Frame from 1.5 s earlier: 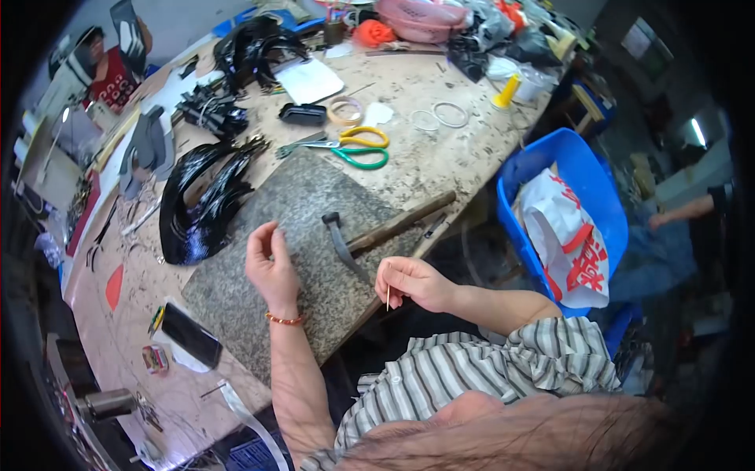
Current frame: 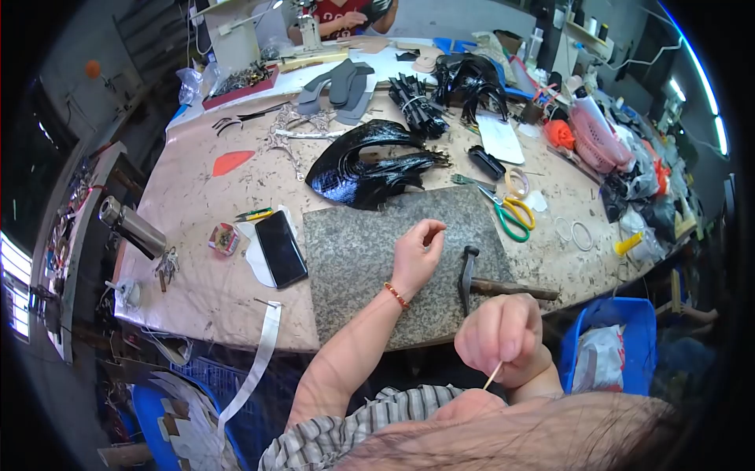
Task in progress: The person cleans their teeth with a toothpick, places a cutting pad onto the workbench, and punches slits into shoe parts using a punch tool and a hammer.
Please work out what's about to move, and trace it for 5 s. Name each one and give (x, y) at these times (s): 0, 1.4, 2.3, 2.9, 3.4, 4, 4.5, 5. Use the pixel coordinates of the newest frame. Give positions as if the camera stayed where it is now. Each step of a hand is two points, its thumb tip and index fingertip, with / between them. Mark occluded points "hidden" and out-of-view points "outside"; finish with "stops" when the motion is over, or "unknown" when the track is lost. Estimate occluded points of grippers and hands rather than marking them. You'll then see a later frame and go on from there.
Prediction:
wooden toothpick: (493, 374) hidden (462, 393) hidden hidden hidden hidden (461, 393)
right hand: (526, 347)/(508, 357) (480, 393)/(471, 384) (474, 395)/(460, 383) (474, 394)/(467, 386) (474, 396)/(465, 386) (472, 399)/(465, 388) (476, 400)/(465, 384) (472, 382)/(458, 375)

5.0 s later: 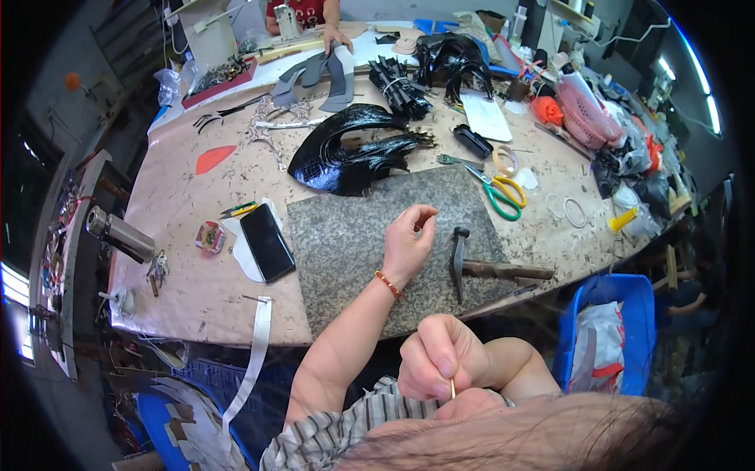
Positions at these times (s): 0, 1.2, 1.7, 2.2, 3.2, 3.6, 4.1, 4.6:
wooden toothpick: (453, 387) (450, 387) (461, 382) (466, 384) (452, 394) (447, 398) (450, 401) (453, 405)
right hand: (463, 376)/(448, 368) (461, 380)/(445, 368) (472, 388)/(459, 365) (479, 390)/(467, 367) (473, 403)/(466, 382) (464, 395)/(445, 379) (461, 401)/(445, 385) (465, 402)/(450, 391)

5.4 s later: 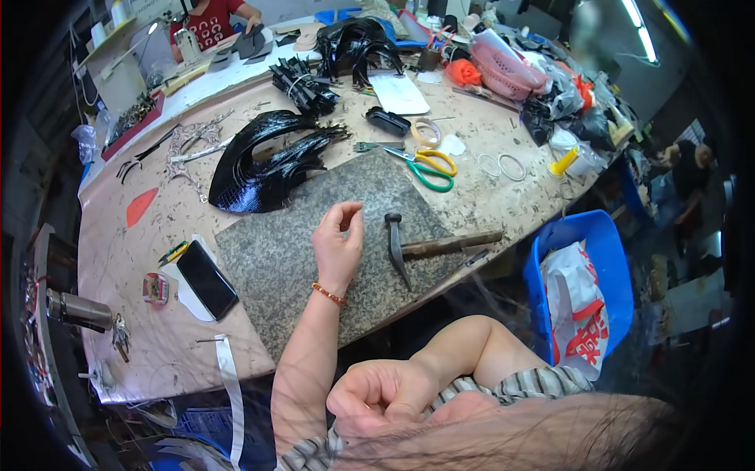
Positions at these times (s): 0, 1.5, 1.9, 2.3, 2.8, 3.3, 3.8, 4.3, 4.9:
right hand: (400, 420)/(378, 429) (446, 382)/(421, 387) (435, 409)/(419, 401) (449, 403)/(435, 399) (447, 413)/(433, 408) (431, 410)/(418, 409) (422, 410)/(412, 411) stops

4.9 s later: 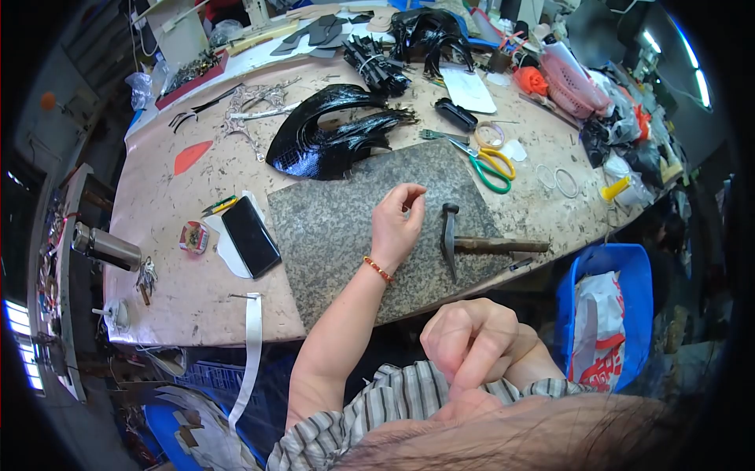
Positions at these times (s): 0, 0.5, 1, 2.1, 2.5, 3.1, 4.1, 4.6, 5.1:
wooden toothpick: hidden (460, 402) hidden hidden (417, 364) hidden (485, 315) hidden hidden
left hand: (421, 199)/(421, 191) (421, 199)/(422, 191) (420, 199)/(421, 192) (421, 198)/(422, 192) (422, 198)/(423, 192) (420, 199)/(421, 193) (422, 200)/(423, 195) (422, 205)/(422, 199) (441, 216)/(436, 201)
right hand: (466, 399)/(456, 395) (453, 400)/(450, 398) (452, 389)/(455, 398) (477, 411)/(462, 415) (488, 403)/(471, 413) (512, 395)/(489, 394) (487, 321)/(485, 325) (492, 343)/(489, 340) (493, 331)/(494, 333)

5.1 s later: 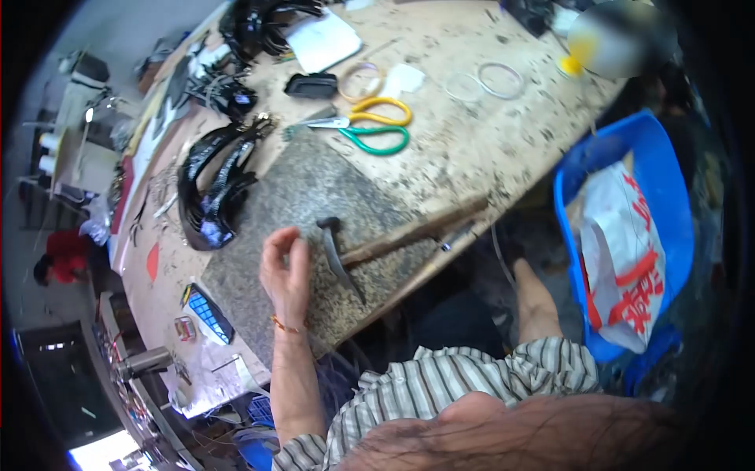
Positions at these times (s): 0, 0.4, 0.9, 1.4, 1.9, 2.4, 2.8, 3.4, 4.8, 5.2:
wooden-handled hammer: (389, 241) (412, 220) (453, 118) stops
yellow cutting pad: hidden hidden hidden hidden (501, 268) (504, 347) (450, 403) (371, 274) (334, 260) (334, 260)
stack of glossy black shoe parts: (204, 198) (204, 198) (204, 198) (204, 198) (204, 198) (204, 198) (204, 198) (204, 198) (221, 257) (221, 277)
small black plastic case: (311, 85) (311, 85) (311, 85) (311, 85) (311, 85) (311, 85) (311, 85) (311, 85) (311, 85) (292, 86)
left hand: (308, 246)/(297, 231) (389, 233)/(407, 203) (442, 129)/(464, 101) (373, 295)/(382, 275) (261, 398)/(255, 400) (369, 394)/(357, 382) (360, 419)/(333, 388) (257, 310)/(243, 291) (265, 287)/(251, 272) (249, 277)/(244, 261)
right hand: (505, 269)/(507, 270) (480, 238)/(484, 239) (475, 247)/(481, 246) (487, 256)/(495, 251) (524, 276)/(534, 264) (551, 426)/(569, 406) unknown

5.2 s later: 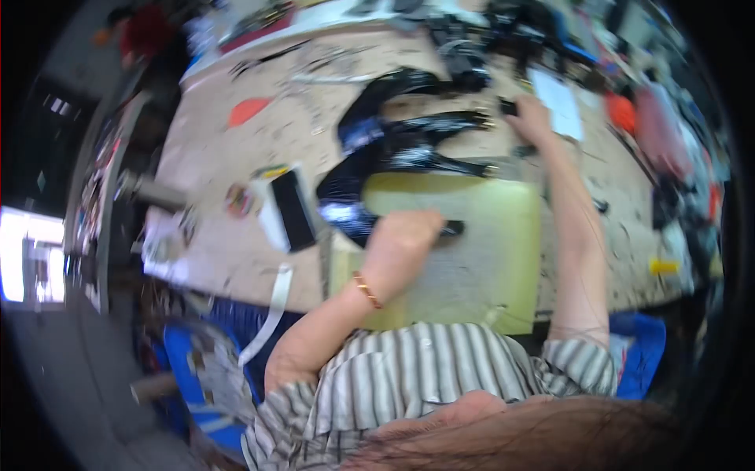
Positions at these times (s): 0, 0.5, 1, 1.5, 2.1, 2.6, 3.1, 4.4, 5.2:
wooden-handled hammer: (602, 210) (602, 210) (591, 211) (594, 216) (590, 241) stops
small black plastic case: (512, 108) (593, 145) (605, 170) stops
flat metal punch tool: (525, 151) (525, 151) (525, 151) (525, 151) (521, 145) (548, 110) (382, 233) (414, 280) (427, 183)
left hand: (428, 237)/(439, 223) (283, 228)/(285, 213) (260, 204)/(248, 194) (225, 194)/(194, 186) (257, 205)/(249, 185) (416, 288)/(423, 269) (366, 224)/(415, 209) (416, 270)/(418, 251) (443, 198)/(455, 187)
right hand: (509, 118)/(517, 104) (590, 147)/(604, 127) (584, 213)/(594, 203) (594, 208)/(599, 202) (518, 155)/(519, 138) (558, 95)/(558, 86) (406, 288)/(406, 287) (460, 252)/(464, 240) (467, 270)/(470, 264)

